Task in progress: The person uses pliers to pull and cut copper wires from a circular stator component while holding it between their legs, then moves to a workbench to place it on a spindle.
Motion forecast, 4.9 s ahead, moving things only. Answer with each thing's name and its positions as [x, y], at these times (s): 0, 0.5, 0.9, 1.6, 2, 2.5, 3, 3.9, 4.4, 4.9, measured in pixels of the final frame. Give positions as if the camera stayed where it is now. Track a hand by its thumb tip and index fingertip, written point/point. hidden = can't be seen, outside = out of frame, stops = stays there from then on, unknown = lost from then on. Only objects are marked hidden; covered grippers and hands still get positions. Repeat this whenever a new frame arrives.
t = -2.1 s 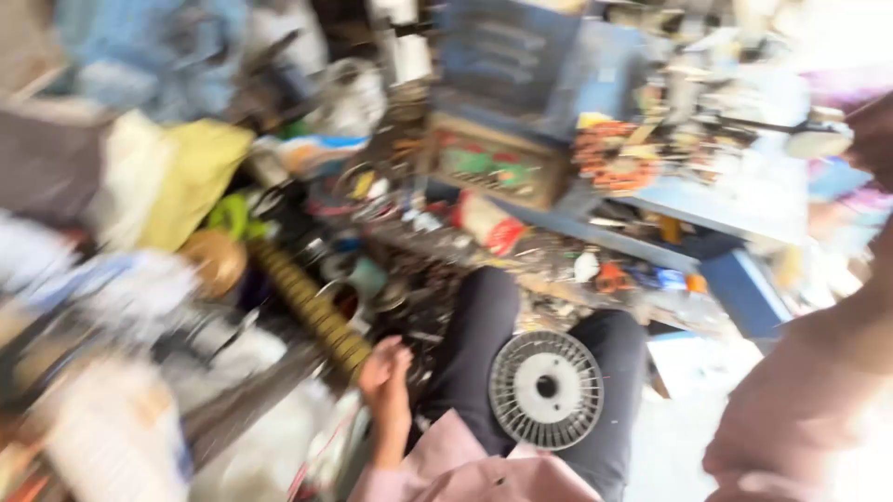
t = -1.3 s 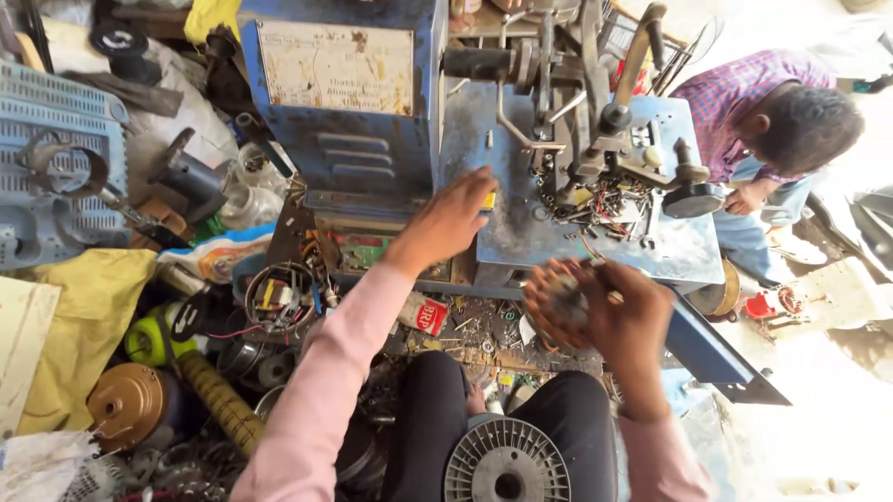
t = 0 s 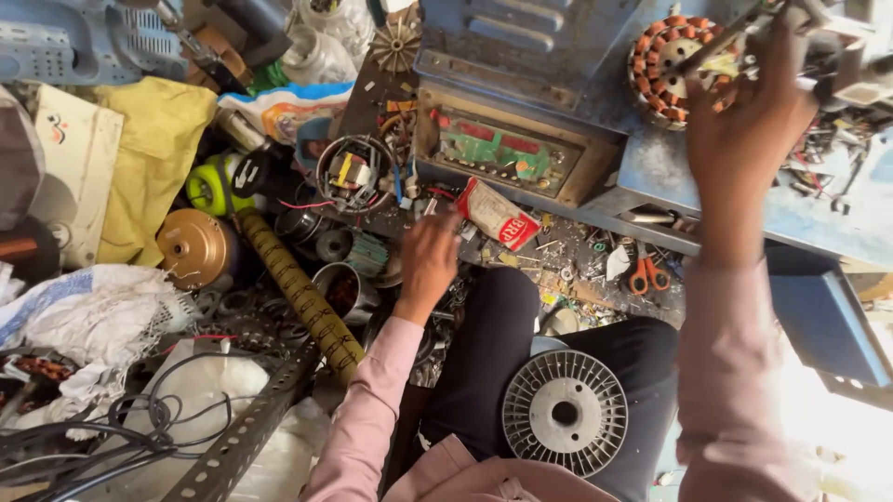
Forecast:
small yellow matchbox: [431, 223] [435, 197] stops
red and white packet: [498, 215] [506, 223] [373, 141] [392, 139] [402, 138] stops
gray ribbed plastic spool: [564, 414] [564, 414] [564, 414] [564, 414] [564, 414] [574, 443] [559, 442] [540, 437] [540, 437] [580, 425]
left hand: [459, 236]/[460, 209] [488, 224]/[497, 209] [361, 146]/[340, 101] [407, 112]/[403, 83] [403, 173]/[374, 143] [543, 404]/[538, 366] [571, 430]/[564, 378] [582, 495]/[559, 436] outside [569, 419]/[565, 390]
right hand: [705, 91]/[766, 33] [687, 390]/[695, 380] [678, 406]/[682, 395] [681, 424]/[684, 413] [658, 415]/[663, 413] [603, 395]/[615, 371] [585, 402]/[592, 374] [660, 466]/[630, 403] [650, 441]/[624, 373] outside/[700, 489]

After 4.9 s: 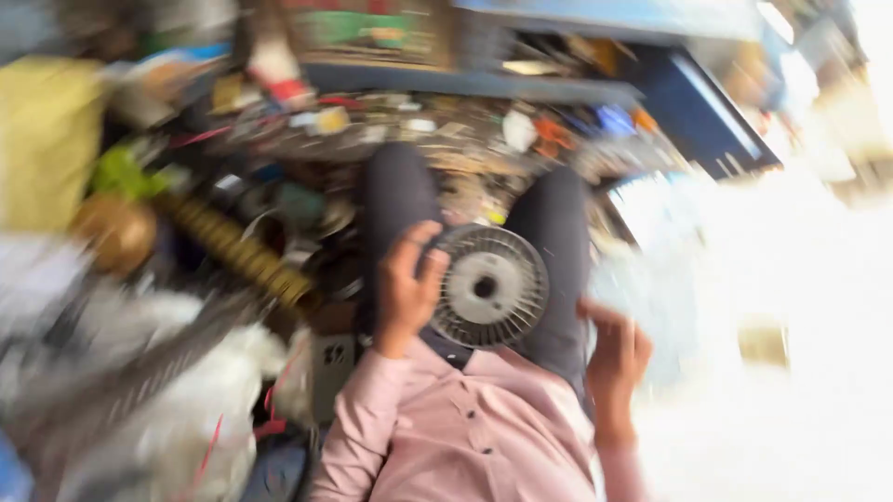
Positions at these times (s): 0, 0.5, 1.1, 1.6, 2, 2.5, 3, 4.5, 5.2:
gray ribbed plastic spool: [484, 286] [470, 279] [472, 279] [474, 280] [476, 279] [482, 272] [466, 267] [463, 260] [463, 260]
dark copper-wound stator with shaft: hidden [586, 343] [597, 338] [604, 351] [649, 298] [483, 247] [461, 251] [476, 255] [466, 252]
left hand: [440, 254]/[434, 231] [491, 250]/[478, 209] [507, 248]/[489, 215] [506, 248]/[490, 211] [485, 242]/[475, 201] [432, 208]/[451, 179] [415, 200]/[439, 177] [478, 228]/[482, 221] [502, 251]/[487, 205]
right hand: [625, 317]/[589, 307] [627, 330]/[631, 328] [596, 340]/[601, 337] [595, 369]/[607, 355] [657, 312]/[655, 312] [483, 253]/[494, 250] [463, 259]/[479, 256] unknown

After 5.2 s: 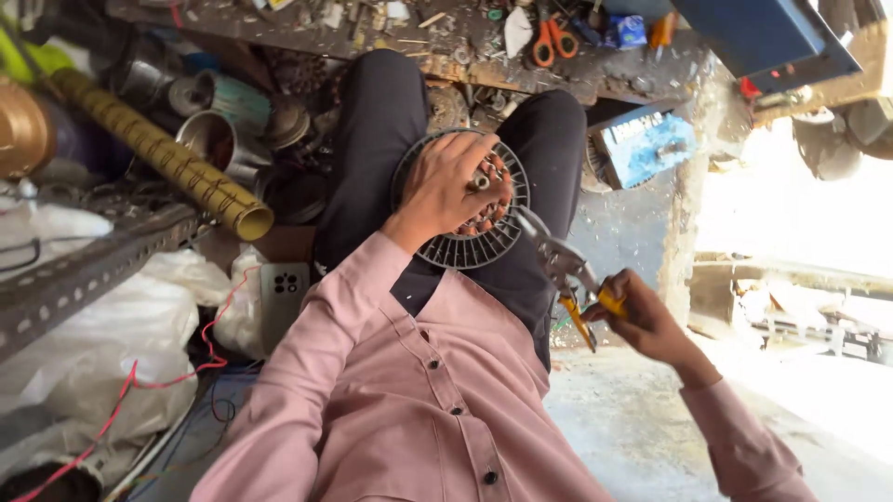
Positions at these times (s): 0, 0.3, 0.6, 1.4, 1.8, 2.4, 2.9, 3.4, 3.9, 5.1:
yellow-handled cutting pliers: [568, 272] [549, 289] [539, 277] [550, 273] [549, 279] [534, 281] [544, 287] [574, 314] [545, 293] [546, 271]
left hand: [513, 193]/[493, 135] [509, 203]/[488, 153] [493, 187]/[486, 151] [496, 190]/[488, 154] [496, 193]/[487, 155] [515, 204]/[490, 159] [503, 184]/[493, 148] [499, 182]/[485, 147] [494, 179]/[482, 145] [484, 173]/[479, 152]
right hand: [609, 320]/[611, 298] [586, 328]/[583, 309] [571, 320]/[581, 308] [567, 306]/[580, 276] [565, 312]/[553, 288] [525, 314]/[544, 312] [582, 288]/[548, 315] [593, 339]/[585, 353] [567, 323]/[566, 328] [561, 303]/[569, 301]

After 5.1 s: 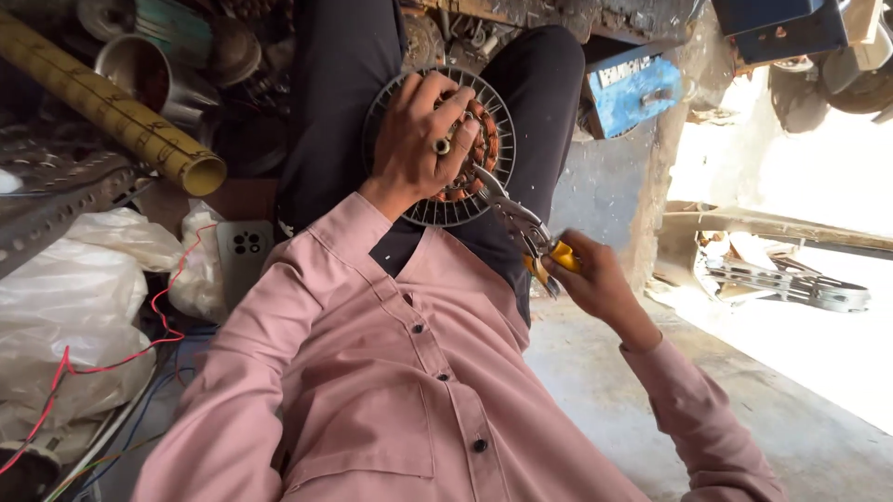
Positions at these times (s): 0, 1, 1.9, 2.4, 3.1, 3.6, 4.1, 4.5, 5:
dark copper-wound stator with shaft: [446, 149] [454, 166] [450, 153] [434, 149] [436, 151] [443, 149] [441, 153] [433, 159] [434, 157]
yellow-handled cutting pliers: [529, 233] [504, 253] [511, 252] [503, 222] [514, 241] [494, 232] [501, 229] [496, 227] [507, 231]
left hand: [476, 125]/[468, 100] [484, 144]/[486, 118] [499, 160]/[494, 125] [474, 132]/[467, 132] [483, 137]/[481, 118] [490, 143]/[486, 116] [482, 136]/[479, 108] [472, 130]/[469, 115] [476, 139]/[472, 103]
right hand: [543, 266]/[551, 263] [489, 274]/[502, 280] [510, 276]/[528, 289] [502, 250]/[521, 256] [512, 277]/[512, 267] [484, 258]/[494, 264] [489, 252]/[507, 262] [492, 257]/[504, 253] [499, 255]/[515, 255]

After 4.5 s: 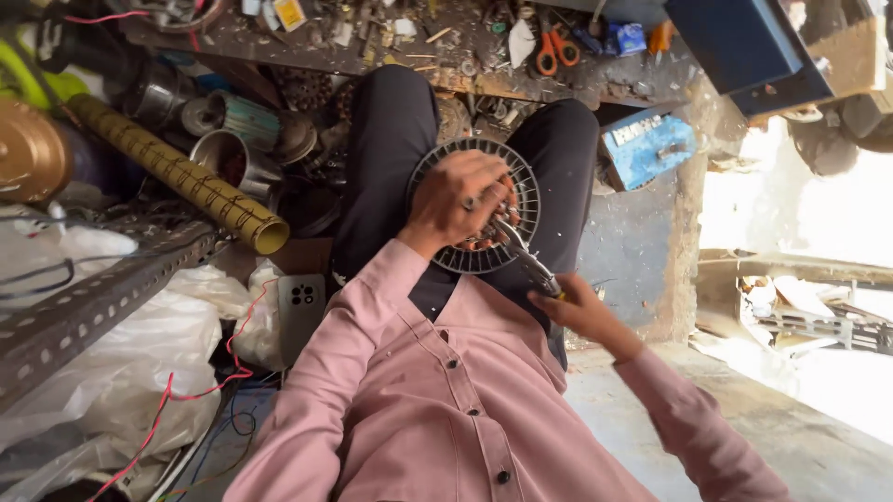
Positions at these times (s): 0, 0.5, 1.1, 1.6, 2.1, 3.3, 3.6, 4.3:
yellow-handled cutting pliers: [534, 266] [545, 270] [554, 282] [538, 258] [536, 260] [535, 277] [535, 274] [539, 265]
right hand: [532, 296]/[544, 292] [540, 293]/[555, 293] [559, 315]/[567, 314] [539, 287]/[549, 291] [538, 289]/[558, 287] [526, 294]/[546, 304] [530, 300]/[540, 308] [540, 296]/[558, 299]

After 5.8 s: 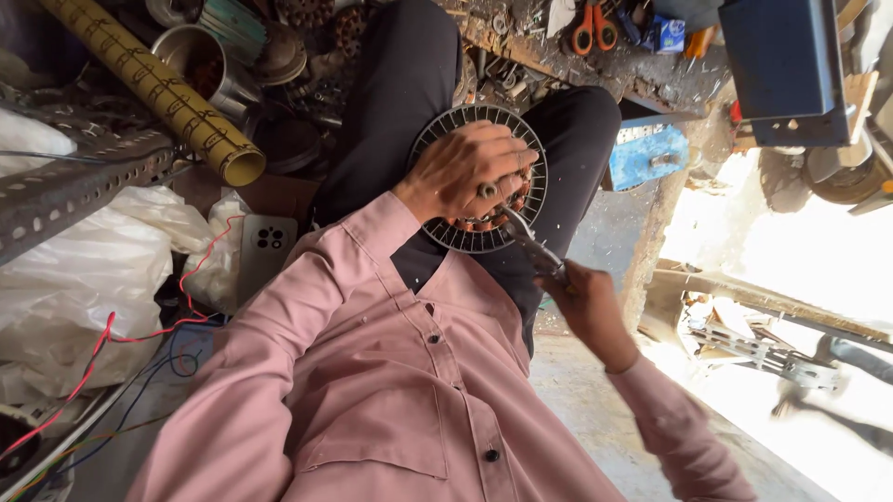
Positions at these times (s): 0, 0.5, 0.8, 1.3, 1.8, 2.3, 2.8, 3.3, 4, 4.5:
yellow-handled cutting pliers: [540, 254] [549, 273] [549, 272] [523, 261] [537, 270] [529, 277] [528, 255] [519, 269] [513, 267] [520, 267]
left hand: [516, 178]/[530, 152] [505, 170]/[532, 132] [505, 172]/[532, 148] [502, 177]/[521, 158] [508, 173]/[522, 149] [519, 189]/[525, 159] [495, 157]/[514, 145] [490, 169]/[512, 153] [490, 180]/[517, 158] [487, 175]/[514, 149]
right hand: [539, 283]/[546, 280] [547, 310]/[556, 276] [557, 308]/[550, 284] [510, 282]/[528, 278] [523, 294]/[529, 305] [525, 307]/[548, 317] [527, 285]/[536, 288] [530, 314]/[524, 274] [500, 282]/[515, 288] [514, 297]/[529, 283]

